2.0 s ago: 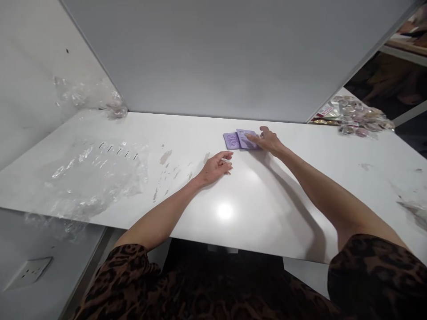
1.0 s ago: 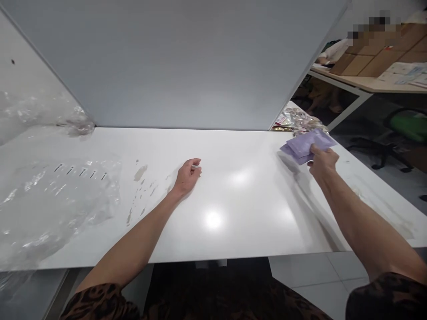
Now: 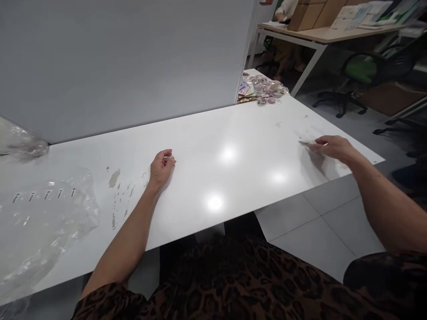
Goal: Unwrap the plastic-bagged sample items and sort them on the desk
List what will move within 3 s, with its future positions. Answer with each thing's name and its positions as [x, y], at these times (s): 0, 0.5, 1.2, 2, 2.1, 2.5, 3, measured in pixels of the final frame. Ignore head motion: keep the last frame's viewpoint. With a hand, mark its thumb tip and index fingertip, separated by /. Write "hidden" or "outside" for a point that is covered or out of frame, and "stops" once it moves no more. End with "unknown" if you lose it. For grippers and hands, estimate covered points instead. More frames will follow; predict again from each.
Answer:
crumpled white tissue: [314, 147] [252, 197] [230, 253] [224, 240] [222, 241] [221, 242] [218, 245]
left hand: [174, 159]/[172, 152] [244, 185]/[240, 181] [213, 212]/[211, 212] [223, 218]/[216, 214] [227, 221]/[218, 214] [230, 225]/[214, 222] [227, 225]/[213, 225]
right hand: [313, 148]/[319, 144] [252, 180]/[254, 176] [238, 206]/[240, 196] [227, 229]/[222, 204] [226, 225]/[221, 205] [226, 226]/[224, 217] [224, 222]/[225, 216]

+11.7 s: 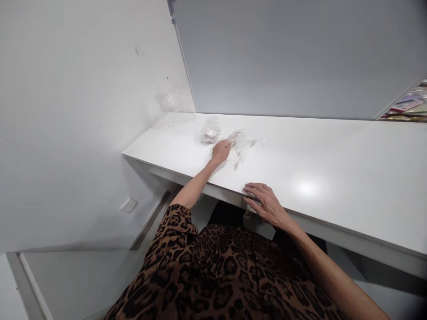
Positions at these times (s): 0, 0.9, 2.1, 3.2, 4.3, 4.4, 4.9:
clear plastic wrapping bag: hidden [244, 146] [268, 159] [270, 129] [262, 135] [262, 141] [278, 130]
gold and red sachet: hidden [247, 147] [271, 159] [272, 143] [268, 146] [269, 149] [268, 153]
gold and red sachet: hidden hidden [267, 154] [271, 123] hidden hidden hidden
right hand: [246, 197]/[242, 191] [248, 150]/[251, 151] [296, 123]/[278, 137] [269, 137]/[279, 136] [268, 137]/[268, 141] [272, 135]/[275, 143] [312, 124]/[307, 132]

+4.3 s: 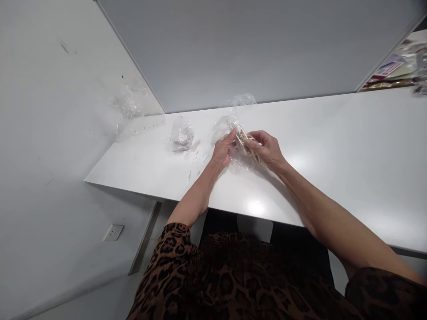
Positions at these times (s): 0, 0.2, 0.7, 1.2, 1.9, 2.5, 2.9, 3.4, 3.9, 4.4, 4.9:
clear plastic wrapping bag: [238, 135] [238, 142] [254, 126] [254, 132] [231, 132] [187, 137] [161, 140] [118, 150] [135, 151] [137, 154] [137, 154]
gold and red sachet: [248, 145] [249, 149] [249, 153] [249, 153] [269, 137] [293, 145] stops
gold and red sachet: hidden hidden hidden [244, 150] [250, 139] [254, 155] [248, 152] [262, 144] [261, 145] [259, 145] [262, 142]
cloudy plastic sample bag: [182, 133] [182, 133] [182, 133] [182, 133] [182, 133] [182, 133] [182, 133] [182, 133] [182, 133] [184, 132] [201, 121]
left hand: [238, 125]/[237, 134] [236, 125]/[236, 138] [217, 128]/[222, 137] [222, 128]/[226, 139] [221, 129]/[225, 136] [155, 134]/[169, 128] [108, 138]/[124, 130] [69, 124]/[89, 129] [161, 169]/[149, 166] [190, 137]/[174, 125] [205, 127]/[191, 119]
right hand: [243, 139]/[246, 140] [248, 135]/[254, 142] [291, 114]/[288, 123] [331, 100]/[327, 104] [252, 142]/[261, 130] [281, 138]/[288, 127] [246, 160]/[247, 151] [257, 147]/[264, 144] [256, 147]/[262, 144] [256, 148]/[260, 146] [249, 143]/[249, 137]

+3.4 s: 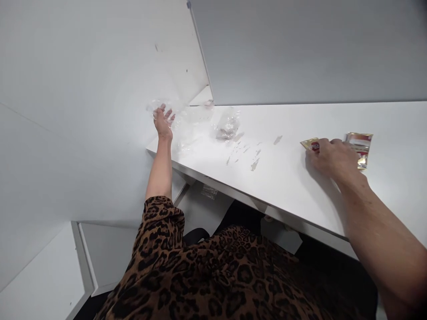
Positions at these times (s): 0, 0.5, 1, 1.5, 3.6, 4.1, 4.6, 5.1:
clear plastic wrapping bag: [177, 126] [188, 130] stops
cloudy plastic sample bag: [228, 124] [228, 124] [230, 121] [252, 111] hidden hidden hidden [311, 129]
left hand: [156, 100]/[164, 106] [203, 150]/[194, 145] [236, 127]/[223, 114] [256, 117]/[243, 108] unknown
right hand: [309, 147]/[318, 146] [308, 146]/[316, 146] [308, 147]/[314, 147] [302, 139]/[302, 134] unknown

